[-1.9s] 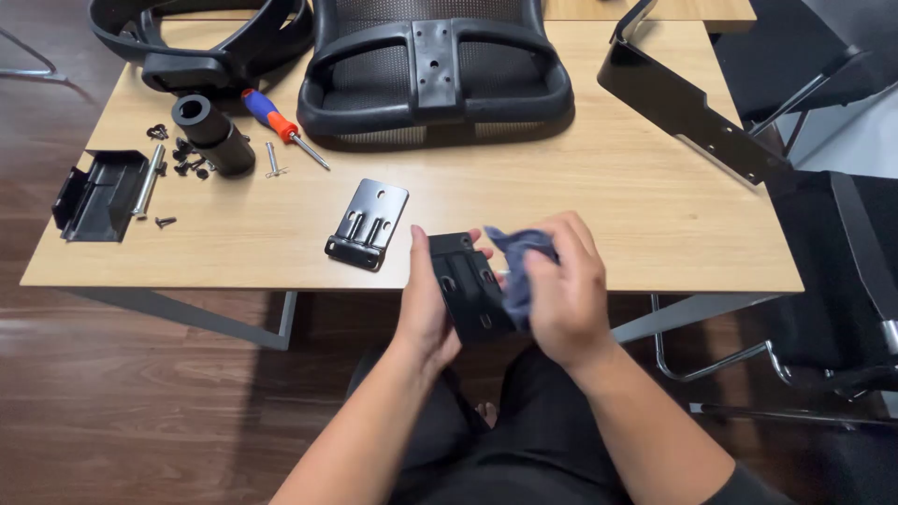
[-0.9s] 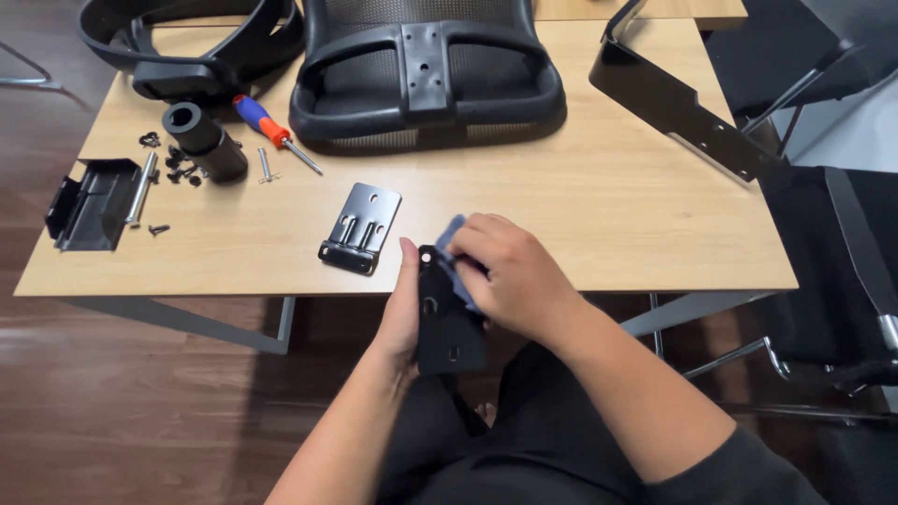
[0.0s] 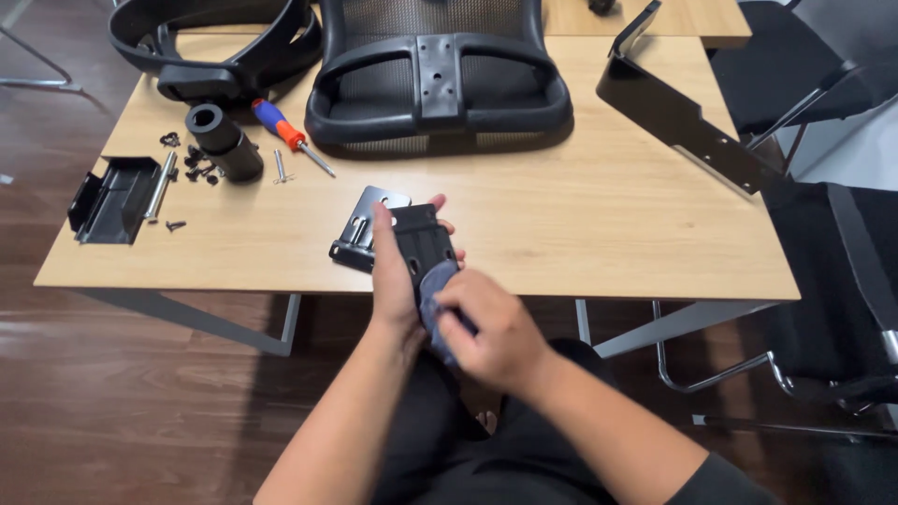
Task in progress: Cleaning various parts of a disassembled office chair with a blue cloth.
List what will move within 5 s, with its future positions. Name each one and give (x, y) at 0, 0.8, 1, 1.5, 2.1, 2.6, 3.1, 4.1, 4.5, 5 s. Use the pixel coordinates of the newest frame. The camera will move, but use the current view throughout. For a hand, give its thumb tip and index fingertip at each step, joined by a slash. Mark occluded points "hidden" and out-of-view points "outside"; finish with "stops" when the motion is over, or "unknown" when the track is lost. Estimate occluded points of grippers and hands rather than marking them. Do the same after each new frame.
blue cloth: (439, 306) (452, 262) (422, 312) (474, 257) (504, 291) (469, 241) (447, 211) (435, 222) (438, 220) (507, 204)
black metal hinge plate: (424, 252) (429, 281) (415, 256) (437, 262) (444, 253) (409, 240) (381, 221) (311, 215) (288, 202) (284, 206)
left hand: (381, 207)/(448, 201) (389, 218)/(462, 213) (356, 211)/(426, 205) (411, 235)/(434, 243) (405, 239)/(396, 231) (412, 276)/(374, 219) (398, 240)/(346, 216) (332, 234)/(278, 212) (309, 208)/(253, 185) (462, 91)/(411, 80)
right hand: (443, 306)/(444, 294) (448, 250)/(454, 243) (422, 324)/(426, 309) (466, 242)/(487, 251) (519, 213)/(499, 234) (438, 202)/(430, 195) (440, 164)/(439, 171) (425, 172)/(426, 182) (428, 169)/(429, 178) (515, 153)/(512, 156)

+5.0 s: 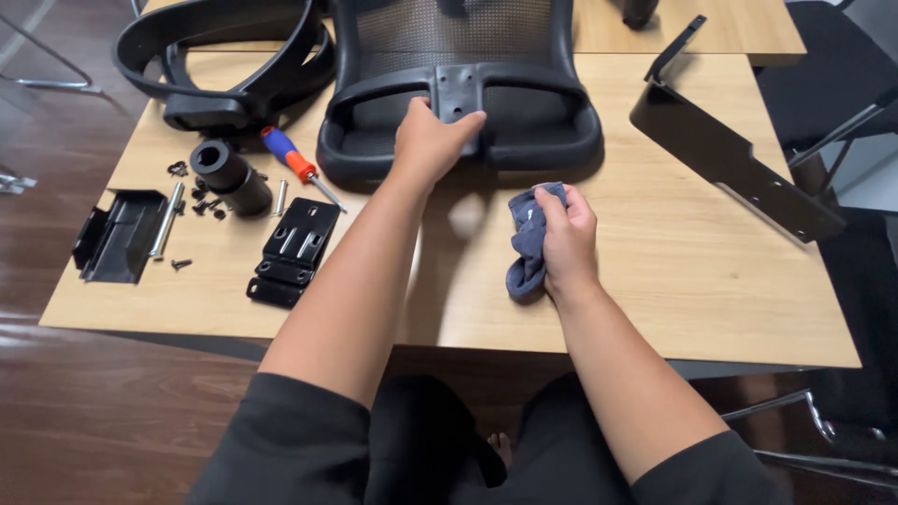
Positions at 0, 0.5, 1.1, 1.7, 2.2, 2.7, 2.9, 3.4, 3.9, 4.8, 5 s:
blue cloth: (529, 243) (556, 239) (622, 338) (480, 252) (490, 229) (488, 243) (490, 242) (512, 205) (516, 204) (631, 198) (641, 197)
black mesh chair backrest: (457, 65) (477, 81) (495, 162) (503, 191) (502, 184) (505, 179) (503, 173) (498, 173) (501, 166) stops
left hand: (482, 117)/(427, 101) (513, 152)/(450, 137) (548, 257)/(473, 232) (459, 243)/(499, 262) (466, 239)/(506, 259) (468, 229)/(506, 243) (462, 220)/(500, 240) (456, 214)/(493, 249) (463, 212)/(494, 249) stops
right hand: (539, 188)/(535, 191) (582, 188)/(578, 188) (654, 290)/(640, 285) (489, 265)/(499, 223) (487, 264)/(507, 215) (479, 276)/(507, 217) (483, 278)/(507, 218) (508, 235)/(539, 191) (530, 235)/(532, 193) (657, 180)/(644, 190) (671, 170)/(667, 183)

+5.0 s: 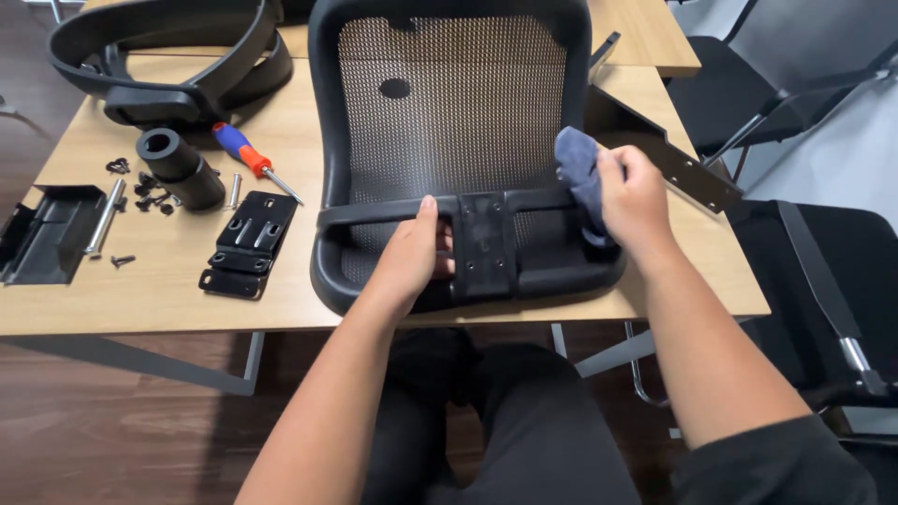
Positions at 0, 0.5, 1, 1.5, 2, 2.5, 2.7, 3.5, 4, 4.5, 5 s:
blue cloth: (581, 180) (593, 219) (560, 252) (499, 373) (491, 346) (508, 333) (501, 339) (557, 404) (542, 431) (524, 394) (636, 142)
left hand: (427, 201)/(457, 237) (586, 225)/(550, 161) (498, 181)/(474, 149) (492, 372)/(492, 270) (449, 333)/(445, 249) (434, 343)/(429, 246) (428, 333)/(422, 252) (456, 404)/(436, 285) (570, 399)/(557, 364) (543, 353)/(546, 330) (456, 230)/(442, 221)
right hand: (603, 153)/(601, 166) (618, 186)/(614, 150) (697, 183)/(648, 124) (560, 346)/(508, 336) (560, 340)/(534, 298) (594, 306)/(560, 268) (589, 312)/(554, 281) (652, 409)/(672, 348) (595, 407)/(527, 341) (528, 390)/(494, 340) (644, 190)/(633, 130)

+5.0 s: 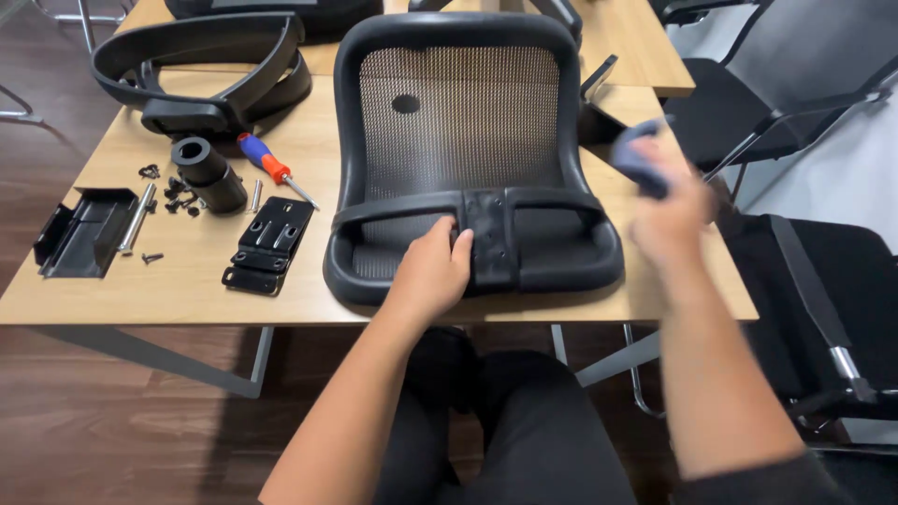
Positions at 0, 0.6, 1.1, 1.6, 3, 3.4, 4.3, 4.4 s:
blue cloth: (638, 157) (496, 194) (570, 192) (534, 207) (428, 198) (434, 191) (351, 194) (394, 253)
left hand: (470, 231)/(456, 223) (468, 236)/(453, 223) (469, 235)/(454, 228) (465, 250)/(472, 236) (461, 204)/(465, 184) (432, 196)/(432, 188) (349, 231)/(344, 199) (387, 280)/(385, 253)
right hand: (646, 201)/(637, 146) (500, 186)/(502, 192) (583, 172)/(567, 183) (430, 208)/(431, 186) (568, 170)/(562, 198) stops

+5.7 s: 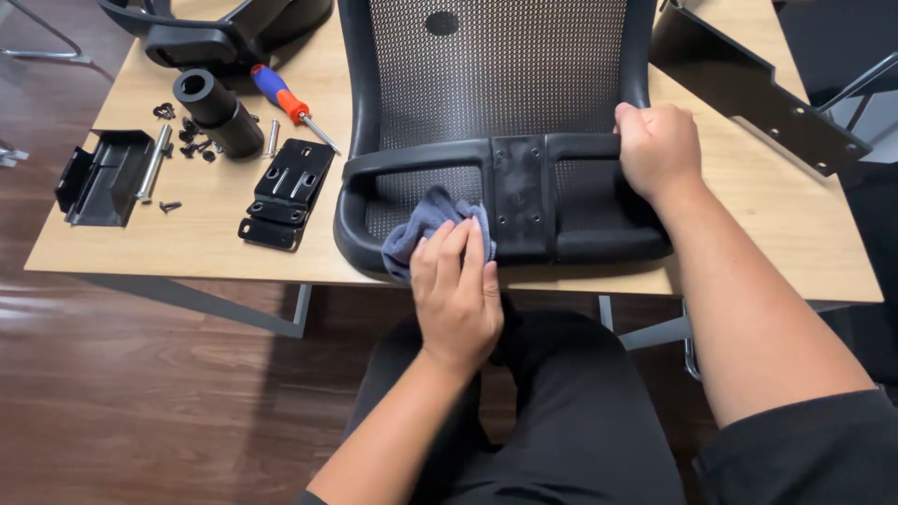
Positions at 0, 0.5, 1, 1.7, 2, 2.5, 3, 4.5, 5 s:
blue cloth: (432, 231) (372, 216) (365, 201) (484, 137) (511, 193) (498, 192) (485, 131) (573, 231) (651, 194)
left hand: (491, 264)/(474, 223) (415, 244)/(409, 206) (390, 234)/(388, 207) (541, 159)/(541, 119) (523, 249)/(532, 212) (517, 236)/(519, 195) (560, 139)/(560, 100) (521, 154)/(524, 129) (523, 148)/(523, 126)
right hand: (623, 108)/(619, 136) (620, 109)/(617, 134) (619, 104)/(615, 130) (618, 103)/(613, 133) (613, 101)/(614, 136) (610, 106)/(614, 140) (609, 109)/(612, 139) (542, 251)/(560, 215) (666, 197)/(680, 164)

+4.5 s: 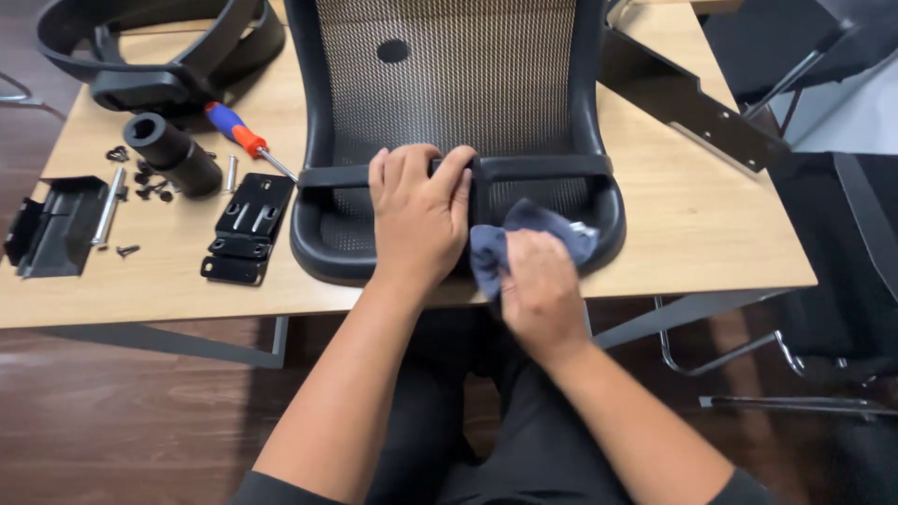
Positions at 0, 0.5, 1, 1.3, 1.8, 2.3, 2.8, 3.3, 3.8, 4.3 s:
blue cloth: (528, 244) (600, 202) (647, 101) outside (586, 101) outside outside outside (566, 80) (576, 147)
black mesh chair backrest: (452, 118) (446, 118) (454, 119) (457, 117) (448, 121) (452, 133) (447, 137) (447, 133) (445, 126) (448, 125)
left hand: (469, 175)/(469, 150) (470, 169)/(468, 147) (477, 181)/(474, 169) (484, 192)/(478, 179) (483, 193)/(477, 184) (484, 202)/(480, 186) (484, 195)/(478, 187) (485, 196)/(481, 183) (482, 189)/(478, 180) (487, 196)/(481, 183)
right hand: (500, 265)/(513, 230) (613, 204)/(623, 172) (671, 85)/(651, 86) outside (583, 111)/(604, 105) outside outside outside (577, 99)/(595, 62) (597, 149)/(604, 140)

